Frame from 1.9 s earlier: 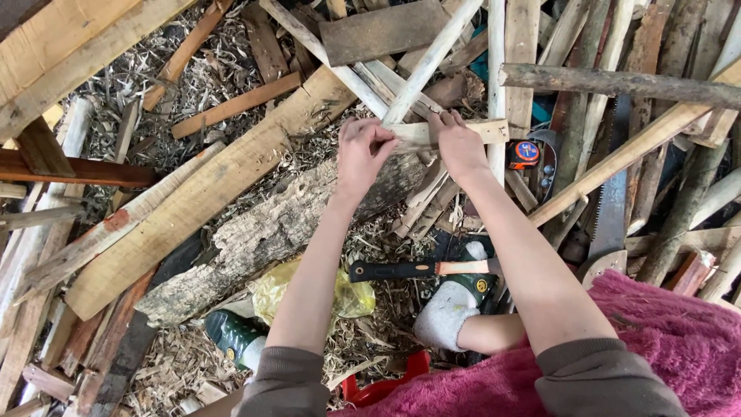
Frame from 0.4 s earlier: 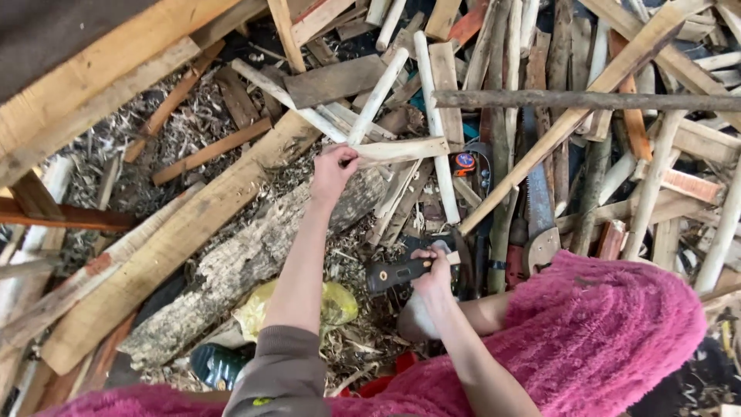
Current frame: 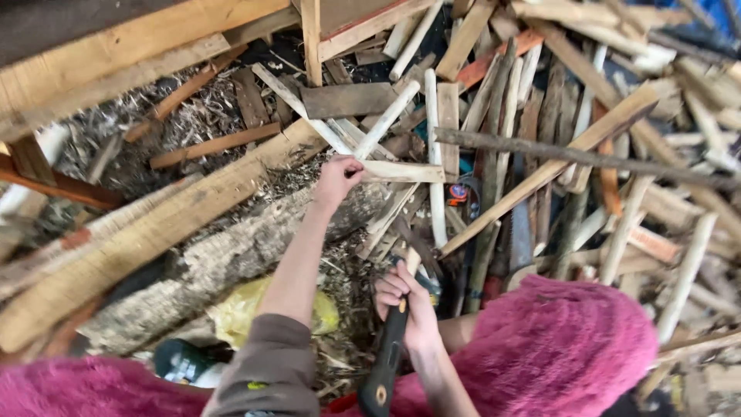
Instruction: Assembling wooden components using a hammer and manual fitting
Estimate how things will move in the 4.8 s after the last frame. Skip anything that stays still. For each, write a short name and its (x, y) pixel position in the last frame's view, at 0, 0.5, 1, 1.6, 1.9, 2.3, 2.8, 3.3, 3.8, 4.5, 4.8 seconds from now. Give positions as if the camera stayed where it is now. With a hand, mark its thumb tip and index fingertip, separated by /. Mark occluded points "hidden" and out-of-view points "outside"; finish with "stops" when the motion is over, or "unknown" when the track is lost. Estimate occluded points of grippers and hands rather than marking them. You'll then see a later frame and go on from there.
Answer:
claw hammer with black grip: (396, 322) (387, 244) (385, 206) (353, 196) (352, 194) (355, 194) (353, 195) (359, 182) (355, 177) (369, 184) (359, 184)
H-shaped wooden frame of two pale sticks and a crosspiece: (399, 171) (390, 170) (393, 180) (393, 178) (395, 179) (394, 178) (394, 177) (383, 175) (382, 173) (375, 171) (384, 172)
left hand: (363, 174)/(363, 167) (359, 175)/(357, 168) (368, 185)/(366, 178) (362, 191)/(361, 182) (363, 191)/(360, 183) (362, 187)/(361, 181) (363, 188)/(360, 182) (362, 183)/(359, 179) (358, 184)/(352, 183) (358, 187)/(354, 169) (363, 185)/(362, 186)
right hand: (403, 263)/(406, 274) (393, 225)/(393, 212) (392, 186)/(397, 177) (362, 203)/(371, 181) (362, 200)/(370, 174) (366, 201)/(370, 174) (360, 201)/(369, 177) (366, 186)/(388, 170) (361, 170)/(361, 184) (378, 177)/(381, 186) (366, 180)/(370, 185)

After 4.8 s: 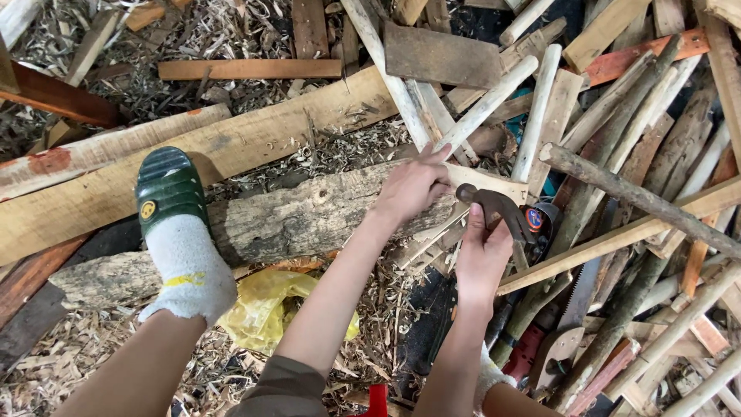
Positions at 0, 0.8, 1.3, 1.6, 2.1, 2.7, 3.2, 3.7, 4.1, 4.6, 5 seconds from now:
claw hammer with black grip: (489, 222) (475, 208) (480, 210) (484, 208) (473, 215) (486, 214) (481, 223) (497, 217) (503, 220) (471, 210) (469, 219)
H-shaped wooden frame of two pale sticks and a crosspiece: (479, 182) (476, 178) (473, 179) (472, 179) (466, 176) (474, 184) (476, 182) (467, 179) (463, 179) (478, 178) (478, 179)
left hand: (446, 189)/(445, 189) (446, 186)/(442, 185) (443, 186)/(441, 185) (448, 190)/(443, 186) (428, 153)/(422, 147) (449, 160)/(438, 159) (449, 159)/(436, 156) (444, 157)/(435, 159) (438, 155)/(429, 159) (440, 153)/(430, 156) (435, 156)/(426, 157)
right hand: (478, 203)/(477, 209) (457, 193)/(453, 208) (464, 193)/(466, 191) (475, 193)/(475, 183) (460, 199)/(462, 198) (481, 195)/(463, 207) (468, 211)/(466, 213) (484, 203)/(474, 211) (484, 197)/(473, 220) (461, 204)/(453, 227) (458, 204)/(450, 227)

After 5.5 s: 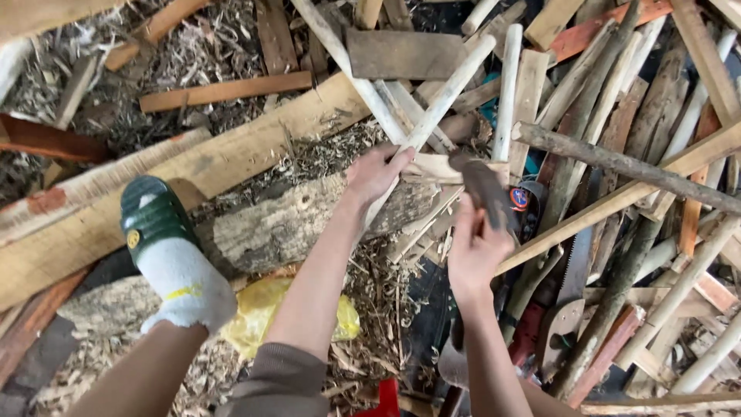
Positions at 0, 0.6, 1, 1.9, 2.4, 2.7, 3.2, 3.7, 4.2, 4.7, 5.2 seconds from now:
claw hammer with black grip: (480, 208) (457, 211) (472, 210) (483, 206) (453, 198) (486, 212) (446, 205) (462, 200) (483, 195) (433, 219) (453, 212)
H-shaped wooden frame of two pale sticks and a crosspiece: (452, 169) (459, 166) (459, 164) (455, 158) (461, 160) (457, 161) (458, 160) (455, 162) (459, 158) (466, 160) (466, 160)
left hand: (416, 149)/(407, 153) (419, 148)/(407, 152) (413, 140)/(409, 149) (408, 129)/(408, 149) (408, 132)/(406, 152) (403, 134)/(401, 151) (403, 136)/(399, 154) (402, 136)/(398, 155) (406, 134)/(401, 154) stops
right hand: (469, 199)/(481, 177) (440, 197)/(432, 210) (481, 188)/(470, 202) (478, 185)/(462, 203) (455, 194)/(441, 214) (480, 188)/(463, 201) (443, 185)/(439, 196) (457, 174)/(452, 175) (504, 172)/(492, 182) (427, 194)/(430, 203) (445, 210)/(435, 217)

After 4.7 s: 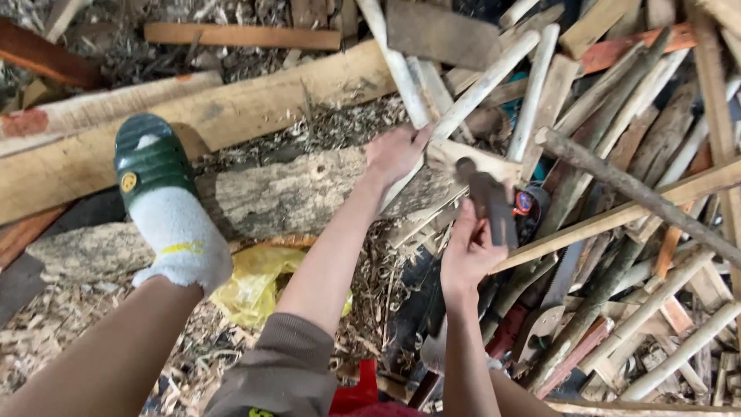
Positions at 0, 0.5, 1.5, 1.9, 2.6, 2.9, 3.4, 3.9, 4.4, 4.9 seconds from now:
claw hammer with black grip: (480, 215) (481, 211) (516, 213) (519, 219) (496, 197) (493, 201) (527, 203) (464, 314) (393, 349) (393, 349)
H-shaped wooden frame of two pale sticks and a crosspiece: (475, 162) (474, 162) (466, 158) (464, 161) (463, 160) (466, 156) (460, 155) (470, 151) (470, 151) (468, 179)
left hand: (435, 128)/(424, 150) (435, 125)/(422, 148) (429, 128)/(417, 152) (429, 126)/(417, 149) (425, 126)/(417, 138) (435, 125)/(419, 142) (436, 125)/(423, 134) (435, 138)/(427, 129) (408, 194)/(424, 153) (594, 367)/(504, 241)
right hand: (462, 189)/(460, 199) (463, 208)/(450, 214) (491, 195)/(476, 206) (511, 191)/(500, 194) (464, 183)/(460, 210) (465, 180)/(460, 199) (492, 185)/(482, 201) (463, 227)/(478, 228) (452, 228)/(483, 204) (510, 225)/(517, 210)

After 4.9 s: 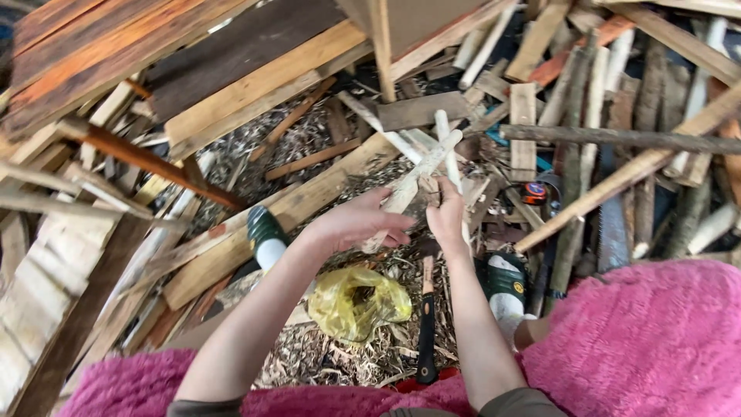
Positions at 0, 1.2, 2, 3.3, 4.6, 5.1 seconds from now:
H-shaped wooden frame of two pale sticks and a crosspiece: (431, 188) (419, 194) (397, 218) (376, 249) (409, 213) (412, 212)
left hand: (413, 221)/(387, 192) (382, 258)/(374, 221) (315, 265)/(327, 223) (299, 252)/(306, 225) (231, 264)/(253, 221) (294, 235)/(275, 187)
right hand: (434, 195)/(426, 183) (402, 212)/(411, 181) (381, 225)/(379, 192) (347, 241)/(375, 206) (366, 230)/(374, 191) (359, 229)/(367, 200)

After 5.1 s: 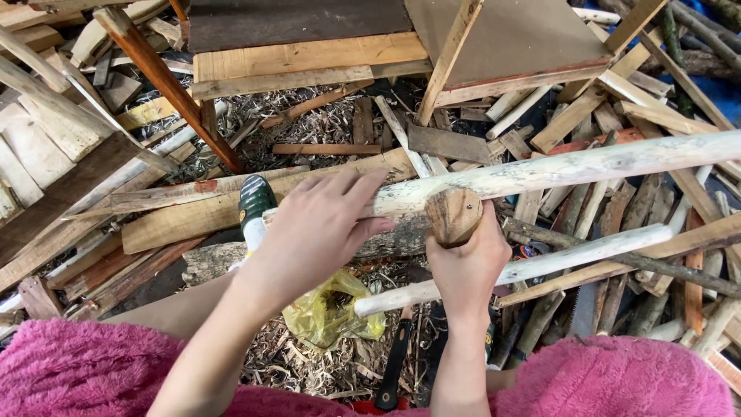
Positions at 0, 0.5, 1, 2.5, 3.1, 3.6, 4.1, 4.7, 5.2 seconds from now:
H-shaped wooden frame of two pale sticks and a crosspiece: (456, 229) (465, 250) (452, 266) (381, 266) (388, 271) (388, 271) (405, 272) (400, 272) (390, 274)
left hand: (392, 219)/(380, 165) (406, 196)/(449, 182) (419, 212)/(419, 149) (400, 220)/(396, 170) (402, 239)/(409, 182) (403, 238)/(413, 182) (426, 238)/(427, 189) (422, 236)/(413, 185) (409, 242)/(405, 192)
right hand: (434, 232)/(459, 207) (440, 228)/(458, 242) (433, 239)/(430, 196) (393, 233)/(409, 214) (423, 209)/(416, 228) (417, 208)/(410, 224) (442, 192)/(423, 206) (429, 197)/(416, 226) (403, 203)/(419, 223)

